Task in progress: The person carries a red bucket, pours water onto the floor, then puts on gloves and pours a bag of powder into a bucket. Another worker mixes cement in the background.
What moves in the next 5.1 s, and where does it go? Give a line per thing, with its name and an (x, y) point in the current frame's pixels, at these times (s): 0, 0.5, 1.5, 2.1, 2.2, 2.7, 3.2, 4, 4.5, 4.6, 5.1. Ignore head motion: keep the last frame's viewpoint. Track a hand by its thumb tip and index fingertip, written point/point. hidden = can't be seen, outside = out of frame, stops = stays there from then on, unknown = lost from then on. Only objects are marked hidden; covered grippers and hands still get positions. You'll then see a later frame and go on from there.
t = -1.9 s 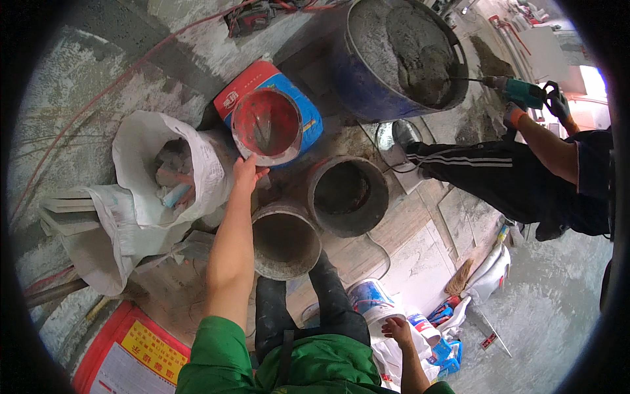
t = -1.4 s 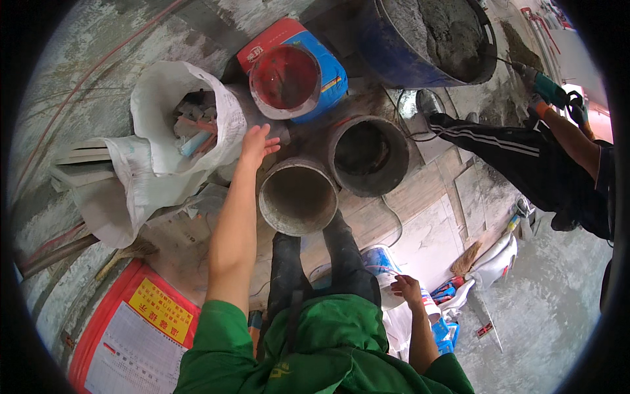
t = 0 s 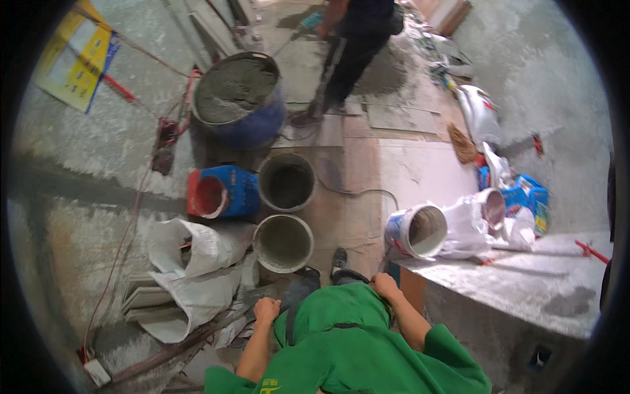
left hand: (280, 302)/(275, 306) (274, 321)/(279, 329) (278, 335)/(282, 334) (301, 334)/(301, 332) (312, 338)/(312, 336) (357, 355)/(356, 354) (343, 378)/(341, 377) outside outside outside outside
right hand: (369, 283)/(373, 283) (392, 252)/(393, 258) (379, 289)/(379, 285) (358, 266)/(357, 264) (360, 259)/(358, 258) (366, 271)/(369, 272) (291, 306)/(295, 304) (224, 372)/(229, 362) (176, 372)/(180, 365) (168, 369)/(173, 361) (168, 366)/(176, 363)

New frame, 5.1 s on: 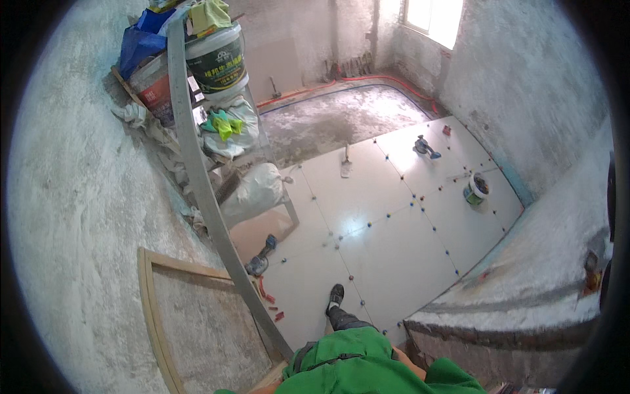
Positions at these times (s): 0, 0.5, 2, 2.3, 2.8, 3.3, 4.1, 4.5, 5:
pair of yellow and green work gloves: (222, 124) (222, 124) (285, 126) (346, 199) (380, 379) outside outside hidden hidden
left hand: (297, 377)/(302, 370) (264, 220)/(258, 204) (268, 104)/(271, 108) (346, 194)/(346, 197) (386, 367)/(388, 365) outside outside unknown
right hand: (379, 336)/(382, 340) (378, 308)/(383, 312) (359, 315)/(356, 316) (347, 323)/(354, 322) (378, 387)/(378, 390) outside outside unknown

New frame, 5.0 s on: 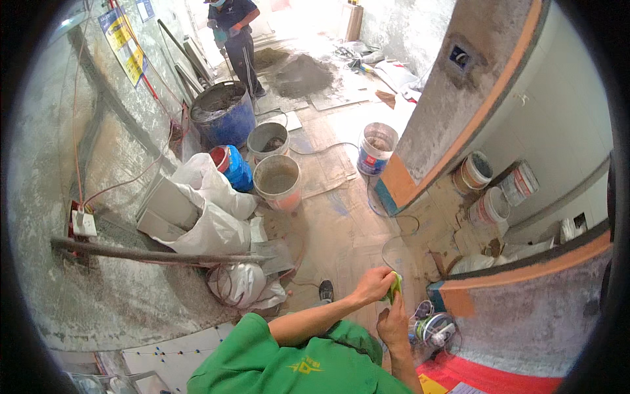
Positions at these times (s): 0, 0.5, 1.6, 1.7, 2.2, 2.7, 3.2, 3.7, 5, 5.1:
pair of yellow and green work gloves: (395, 288) (380, 223) hidden hidden hidden hidden hidden hidden hidden hidden
left hand: (391, 275)/(391, 282) (382, 248)/(377, 251) (351, 177)/(348, 183) (349, 178)/(347, 183) (366, 193)/(364, 195) (372, 204)/(368, 209) (348, 172)/(341, 178) (353, 184)/(350, 189) (317, 177)/(323, 176) (314, 175)/(320, 172)
right hand: (388, 309)/(398, 292) (390, 220)/(382, 214) (334, 144)/(323, 139) (335, 137)/(323, 131) (320, 133)/(301, 139) (314, 165)/(307, 172) (318, 179)/(317, 180) (321, 184)/(322, 188) (336, 203)/(339, 209) (338, 200)/(340, 206)

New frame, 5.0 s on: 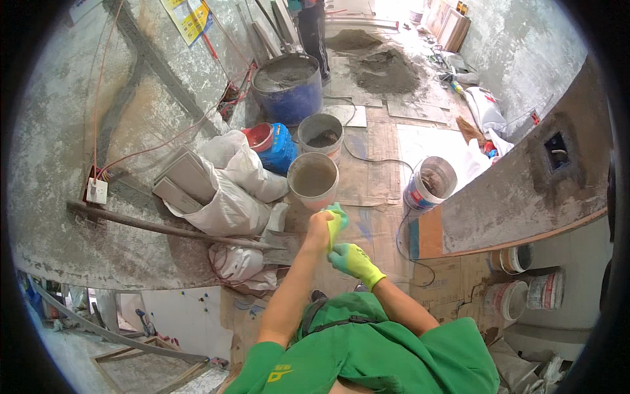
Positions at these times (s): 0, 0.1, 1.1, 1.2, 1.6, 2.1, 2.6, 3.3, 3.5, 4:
left hand: (330, 214)/(337, 215) (328, 211)/(336, 210) (352, 177)/(353, 170) (355, 164)/(357, 155) (359, 170)/(357, 171) (306, 175)/(305, 176) (289, 209)/(296, 210) (288, 195)/(288, 195) stops
right hand: (333, 253)/(334, 258) (335, 253)/(336, 257) (362, 232)/(365, 231) (359, 228)/(362, 227) (333, 183)/(337, 183) (324, 182)/(326, 185) (367, 192)/(366, 195) (377, 210)/(375, 215) (371, 238)/(370, 244) (362, 252)/(371, 247)

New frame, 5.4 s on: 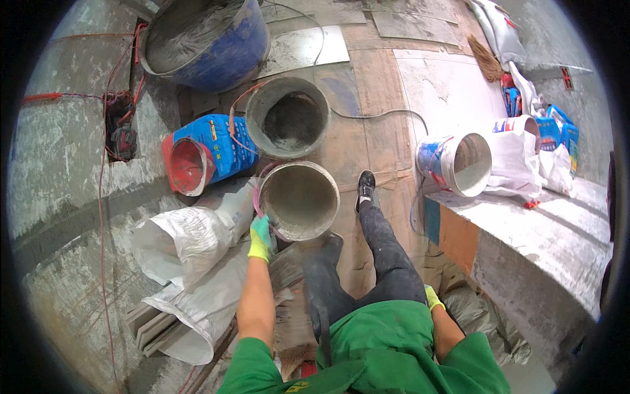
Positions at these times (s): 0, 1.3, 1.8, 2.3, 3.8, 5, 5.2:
red and white bucket with pink handle: (298, 201) (303, 198) (347, 226) (332, 267) (318, 197) (314, 200) (312, 200)
left hand: (267, 216)/(271, 218) (306, 223)/(306, 230) (320, 263)/(315, 277) (359, 373)/(333, 387) (330, 227)/(316, 226) (330, 237)/(315, 238) (331, 246)/(316, 246)
right hand: (413, 288)/(411, 288) (415, 274)/(412, 277) (404, 247)/(401, 248) (362, 231)/(352, 232) (364, 241)/(352, 246) stops

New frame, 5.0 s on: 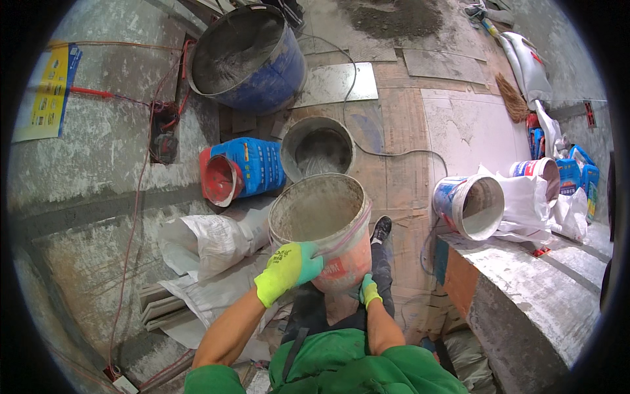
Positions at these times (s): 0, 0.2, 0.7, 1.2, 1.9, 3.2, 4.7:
red plastic scoop: (222, 180) (222, 180) (222, 180) (222, 180) (222, 180) (222, 180) (190, 127)
red and white bucket with pink handle: (323, 227) (321, 226) (319, 229) (346, 263) (436, 166) (458, 114) (458, 114)
left hand: (323, 259)/(312, 258) (322, 266)/(311, 265) (315, 292)/(303, 290) (339, 318)/(320, 324) (464, 153)/(457, 163) (388, 184)/(384, 185) (207, 144)/(214, 141)
right hand: (367, 272)/(356, 275) (367, 272)/(358, 276) (370, 268)/(358, 271) (380, 251)/(370, 254) (404, 303)/(396, 307) (468, 267)/(465, 270) (401, 231)/(400, 236)

